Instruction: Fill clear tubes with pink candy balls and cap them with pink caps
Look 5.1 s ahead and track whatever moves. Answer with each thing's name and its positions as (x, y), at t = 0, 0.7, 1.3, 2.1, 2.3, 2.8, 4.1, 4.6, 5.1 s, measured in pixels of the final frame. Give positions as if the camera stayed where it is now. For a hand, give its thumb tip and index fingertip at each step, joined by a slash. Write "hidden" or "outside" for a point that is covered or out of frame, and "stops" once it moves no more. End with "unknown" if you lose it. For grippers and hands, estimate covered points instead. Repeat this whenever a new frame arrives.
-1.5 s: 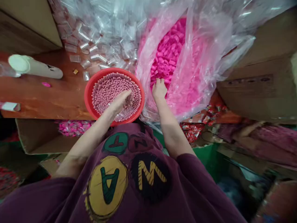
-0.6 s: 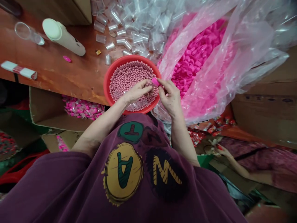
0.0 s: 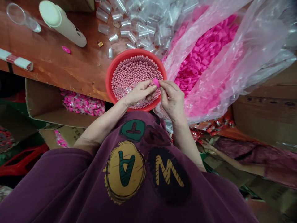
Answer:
clear tube of pink candy balls: (152, 92) (148, 92) (132, 88) (114, 84) (93, 79) (93, 76) stops
pink plastic cap: (156, 82) (149, 85) (144, 88) (114, 79) (93, 73) (99, 76) stops
clear tube of pink candy balls: hidden hidden hidden hidden hidden (142, 83) (146, 79) (146, 85) (140, 90)
left hand: (161, 83)/(154, 90) (155, 86)/(149, 91) (148, 90)/(145, 92) (114, 79)/(111, 76) (94, 76)/(89, 71) (137, 82)/(138, 82) (148, 81)/(150, 79) (147, 73)/(152, 81) (147, 84)/(142, 89)
right hand: (160, 87)/(154, 81) (145, 95)/(147, 81) (141, 96)/(141, 88) (133, 97)/(139, 81) (143, 90)/(141, 87) (139, 83)/(140, 81) (193, 75)/(193, 73) (183, 73)/(185, 72) (147, 83)/(144, 84)

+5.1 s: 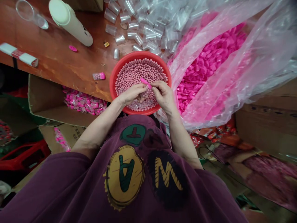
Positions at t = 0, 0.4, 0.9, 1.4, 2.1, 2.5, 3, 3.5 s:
clear tube of pink candy balls: (143, 94) (147, 94) (149, 93) (148, 95) (149, 95) (148, 100) (146, 98) (149, 95)
pink plastic cap: (147, 84) (152, 81) (153, 84) (153, 85) (153, 86) (151, 93) (148, 89) (151, 89)
left hand: (151, 88)/(146, 93) (151, 89)/(151, 88) (154, 86)/(153, 87) (155, 87)/(153, 89) (156, 87)/(154, 89) (154, 98)/(150, 99) (147, 88)/(146, 93) (153, 94)/(149, 89)
right hand: (151, 87)/(148, 87) (155, 85)/(153, 84) (157, 85)/(154, 84) (155, 86)/(153, 86) (155, 90)/(152, 87) (153, 85)/(148, 84) (139, 107)/(147, 84) (143, 100)/(149, 82)

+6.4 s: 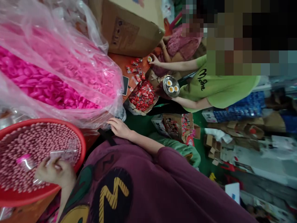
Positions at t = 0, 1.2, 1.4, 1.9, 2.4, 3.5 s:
small white teacup: hidden (181, 100) (181, 100) (180, 102) (170, 98) (160, 78)
left hand: (69, 158)/(67, 156) (167, 109)/(171, 108) (169, 109)/(170, 107) (172, 105)/(172, 104) (164, 103)/(163, 100) (146, 83)/(144, 90)
right hand: (111, 125)/(105, 123) (170, 110)/(176, 109) (170, 111)/(175, 109) (171, 107)/(174, 106) (160, 105)/(164, 100) (143, 95)/(143, 80)

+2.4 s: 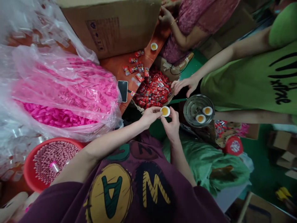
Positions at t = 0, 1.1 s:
small white teacup: (165, 111) (72, 136)
left hand: (165, 113)/(163, 110) (91, 121)/(109, 118)
right hand: (161, 116)/(168, 107) (108, 124)/(97, 111)

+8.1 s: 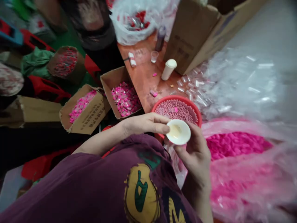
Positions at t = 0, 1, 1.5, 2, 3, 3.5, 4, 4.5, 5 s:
small white teacup: (178, 132) (180, 163) outside outside outside outside outside outside outside
left hand: (172, 130)/(175, 135) (176, 156)/(173, 157) outside outside outside outside outside outside outside
right hand: (169, 141)/(181, 121) (175, 166)/(190, 165) outside outside outside outside outside outside outside

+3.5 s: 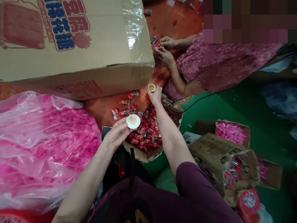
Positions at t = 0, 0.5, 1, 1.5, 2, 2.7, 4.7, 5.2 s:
small white teacup: (133, 121) (131, 119) (117, 140) (75, 174) (41, 199) (30, 209) hidden hidden
small white teacup: (152, 88) (151, 95) (122, 149) (57, 200) outside outside outside outside
left hand: (130, 123)/(133, 119) (128, 121)/(130, 116) (112, 144)/(117, 134) (70, 180)/(77, 165) (33, 210)/(46, 187) (21, 222)/(37, 196) unknown
right hand: (148, 91)/(154, 85) (146, 98)/(152, 92) (120, 153)/(128, 129) (72, 194)/(69, 168) outside/(20, 198) outside/(10, 205) outside outside

